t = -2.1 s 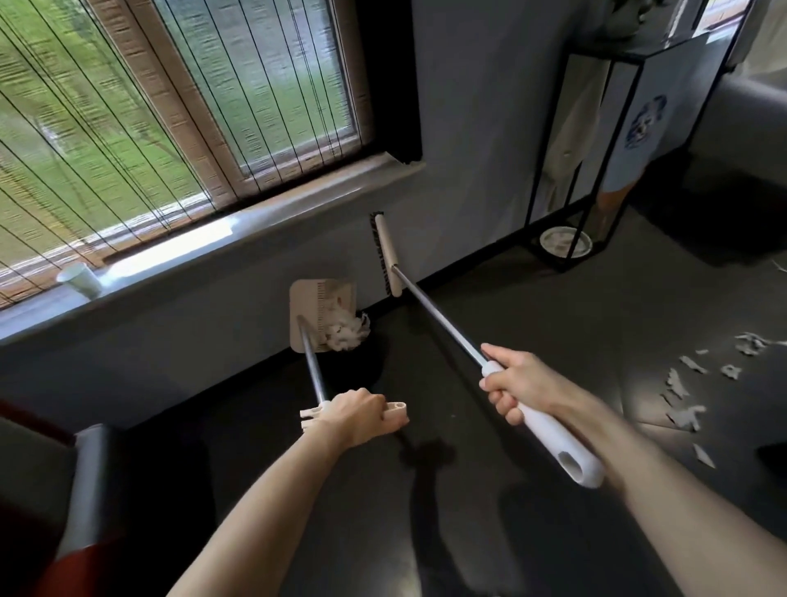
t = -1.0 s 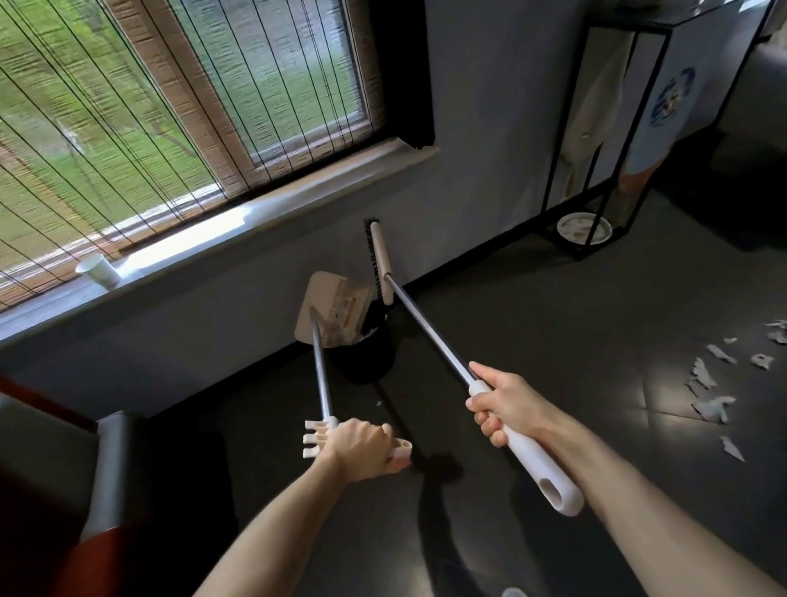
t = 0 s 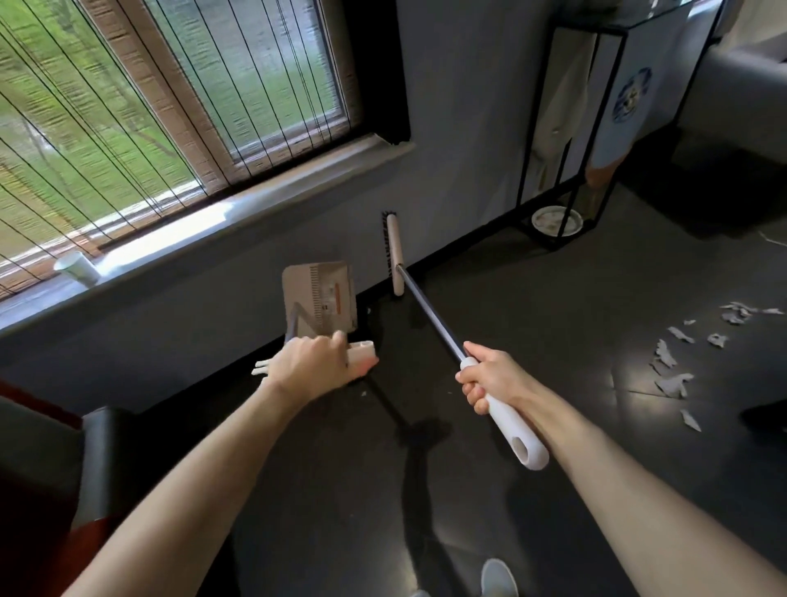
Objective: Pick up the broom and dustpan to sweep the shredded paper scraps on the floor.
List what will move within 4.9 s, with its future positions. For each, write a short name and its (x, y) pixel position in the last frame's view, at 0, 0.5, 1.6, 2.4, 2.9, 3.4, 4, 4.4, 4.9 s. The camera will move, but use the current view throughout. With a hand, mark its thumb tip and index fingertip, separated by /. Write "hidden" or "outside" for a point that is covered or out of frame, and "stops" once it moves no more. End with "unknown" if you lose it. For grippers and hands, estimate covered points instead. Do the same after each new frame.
long-handled broom with white grip: (440, 327) (523, 326) outside outside outside outside outside outside outside
beige long-handled dustpan: (312, 308) (365, 386) outside outside outside outside outside outside outside
left hand: (371, 353)/(337, 343) (352, 236)/(338, 184) outside outside outside outside outside outside outside
right hand: (459, 379)/(462, 341) (539, 384)/(547, 342) outside outside outside outside outside outside outside

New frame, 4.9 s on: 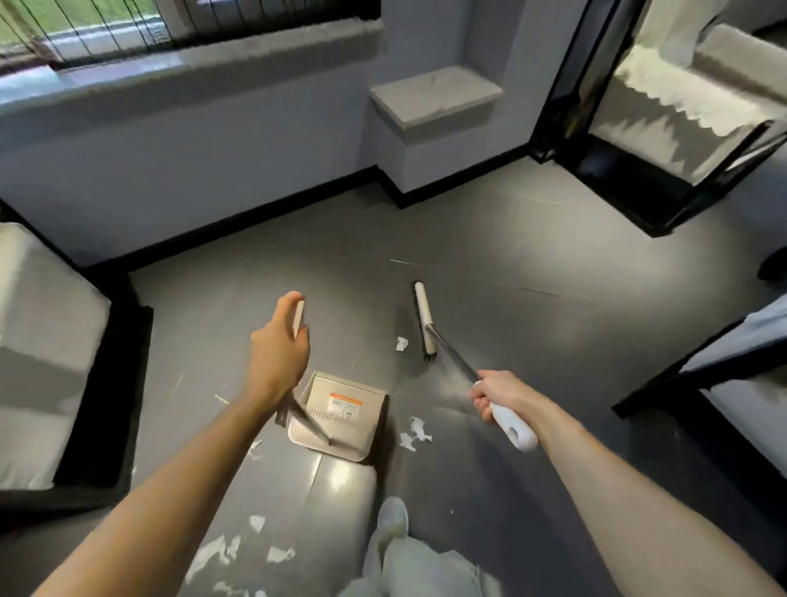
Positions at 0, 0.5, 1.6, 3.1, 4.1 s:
long-handled broom with white grip: (459, 362) (538, 456) (483, 312) outside outside
beige long-handled dustpan: (332, 416) (469, 569) (510, 478) outside outside
left hand: (304, 321)/(301, 295) (373, 517)/(362, 485) (441, 499)/(423, 470) outside unknown
right hand: (478, 397)/(474, 382) (574, 491)/(555, 484) (516, 325)/(504, 327) outside outside

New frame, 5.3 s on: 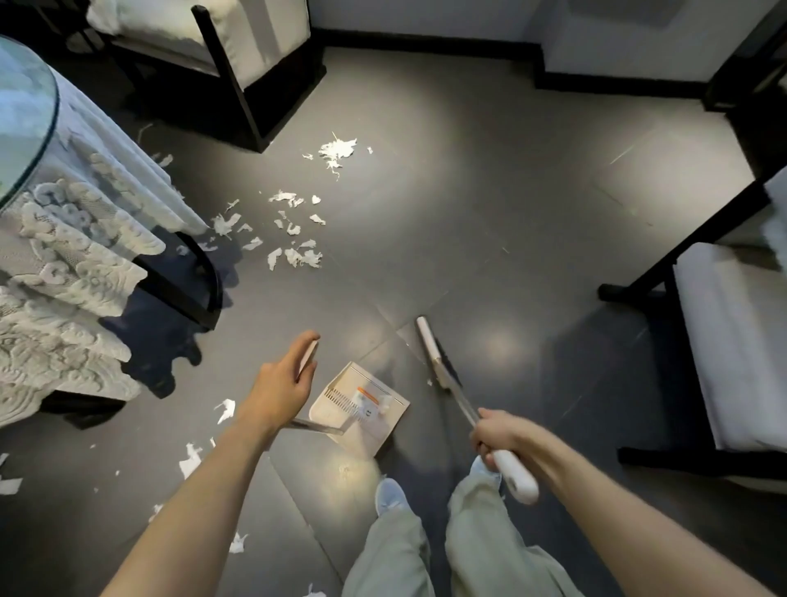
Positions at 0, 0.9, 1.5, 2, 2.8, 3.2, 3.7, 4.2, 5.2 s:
long-handled broom with white grip: (462, 401) (425, 230) (393, 77) (380, 14) (328, 33) (325, 76) (305, 68) (299, 90) (277, 128)
beige long-handled dustpan: (354, 411) (337, 285) (344, 127) (352, 57) (338, 44) (335, 94) (296, 130) (279, 121) (270, 161)
clump of finely shredded white paper: (336, 151) (336, 151) (336, 151) (336, 151) (314, 31) (298, 80) (286, 90) (268, 102) (264, 169)
left hand: (314, 359)/(320, 335) (279, 249)/(272, 229) (297, 92)/(290, 82) (316, 37)/(311, 31) (313, 47)/(305, 40) (296, 95)/(287, 91) (252, 125)/(241, 122) (225, 107)/(212, 103) (207, 162)/(191, 157)
right hand: (483, 449)/(469, 428) (452, 259)/(432, 252) (416, 94)/(404, 95) (398, 30)/(395, 26) (348, 38)/(348, 40) (348, 83)/(347, 77) (334, 68)/(333, 73) (328, 88)/(323, 80) (310, 123)/(309, 120)

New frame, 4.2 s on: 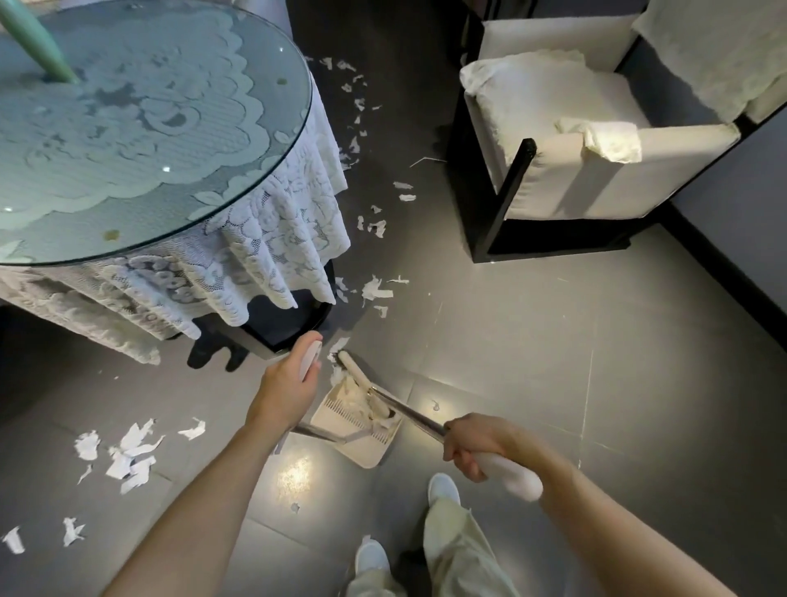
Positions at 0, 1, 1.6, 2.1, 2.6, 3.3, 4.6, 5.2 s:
long-handled broom with white grip: (418, 418) (341, 430) (408, 345) (439, 213) (432, 238) (458, 215) (428, 251) (423, 347)
beige long-handled dustpan: (353, 425) (277, 467) (304, 426) (387, 289) (401, 257) (415, 290) (375, 337) (337, 368)
clump of finely shredded white paper: (362, 401) (285, 444) (308, 406) (383, 285) (395, 256) (407, 284) (368, 328) (339, 358)
left hand: (317, 358)/(320, 334) (213, 410)/(214, 384) (244, 380)/(246, 356) (338, 270)/(336, 250) (351, 243)/(344, 228) (360, 265)/(352, 249) (313, 330)/(302, 311) (282, 318)/(278, 297)
right hand: (452, 456)/(452, 449) (379, 467)/(374, 472) (441, 371)/(440, 372) (458, 230)/(455, 232) (461, 253)/(449, 255) (482, 230)/(486, 237) (465, 263)/(465, 267) (476, 355)/(459, 356)

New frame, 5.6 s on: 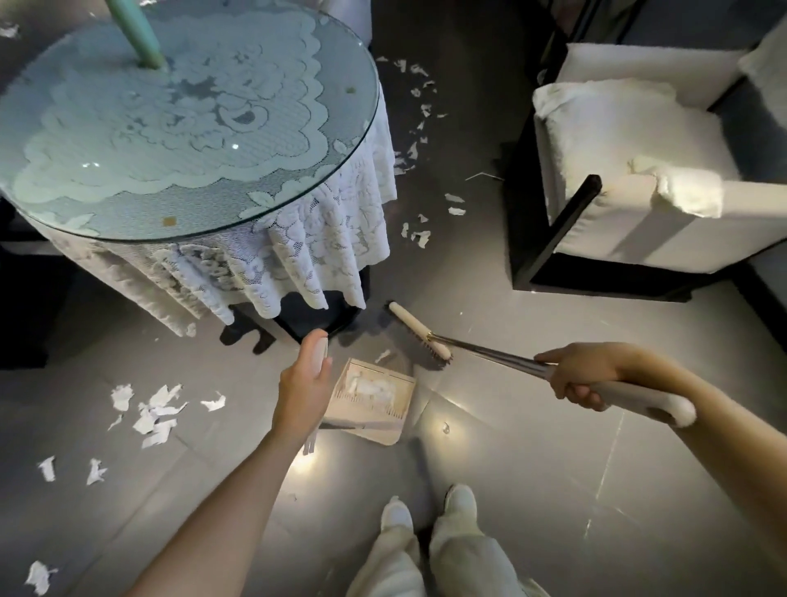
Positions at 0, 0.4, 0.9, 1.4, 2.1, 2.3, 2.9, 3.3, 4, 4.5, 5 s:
long-handled broom with white grip: (504, 358) (529, 323) (464, 377) (502, 516) (483, 566) (425, 545) outside outside outside outside outside
beige long-handled dustpan: (364, 404) (402, 401) (400, 412) (354, 528) outside outside outside outside outside outside hidden
clump of finely shredded white paper: (371, 389) (406, 387) (405, 398) (365, 513) outside outside outside outside outside outside outside
left hand: (328, 355)/(331, 334) (353, 377)/(356, 358) (349, 378)/(349, 355) (312, 479)/(317, 449) outside outside outside outside unknown
right hand: (562, 388)/(532, 362) (554, 354)/(550, 357) (500, 416)/(482, 401) (568, 575)/(537, 533) outside (441, 581)/(437, 590) outside outside outside outside outside

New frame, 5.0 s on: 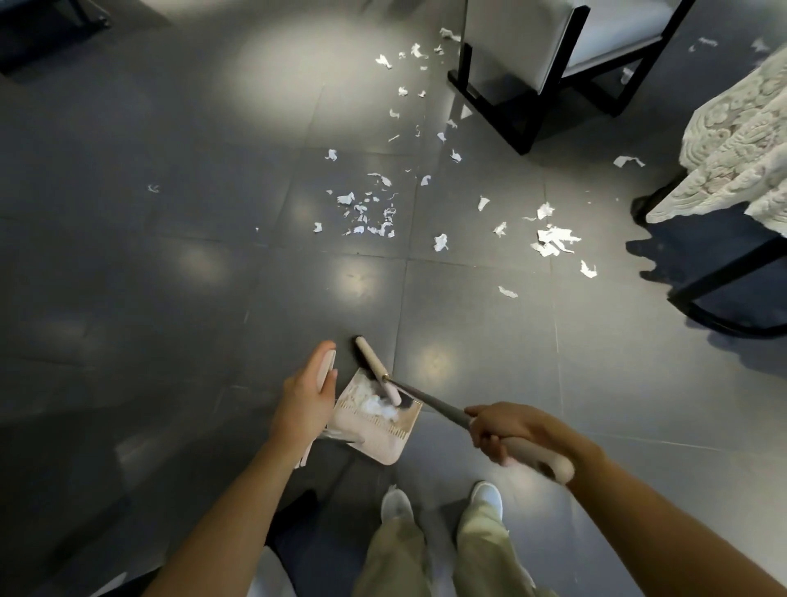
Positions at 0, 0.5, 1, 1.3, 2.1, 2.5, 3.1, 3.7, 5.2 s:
long-handled broom with white grip: (443, 407) (529, 312) (609, 228) (558, 255) (419, 376) (496, 321) (689, 203) (695, 165) (655, 128)
beige long-handled dustpan: (368, 420) (404, 349) (494, 234) (462, 256) (351, 374) (388, 331) (554, 202) (587, 138) (594, 131)
clump of finely shredded white paper: (378, 405) (414, 335) (503, 223) (470, 245) (356, 365) (399, 319) (559, 192) (594, 133) (598, 125)
cluster of torn white paper pieces: (555, 240) (555, 240) (555, 240) (555, 240) (555, 240) (555, 240) (555, 240) (555, 240) (586, 103)
left hand: (332, 370)/(335, 346) (367, 313)/(368, 294) (432, 204)/(434, 189) (392, 224)/(396, 209) (320, 301)/(325, 279) (351, 283)/(355, 266) (510, 171)/(516, 154) (560, 110)/(562, 101) (558, 106)/(557, 94)
right hand: (476, 437)/(463, 431) (557, 344)/(548, 341) (622, 255)/(620, 257) (581, 284)/(573, 290) (443, 396)/(442, 396) (525, 351)/(535, 349) (707, 231)/(719, 224) (695, 191)/(700, 178) (667, 150)/(672, 138)

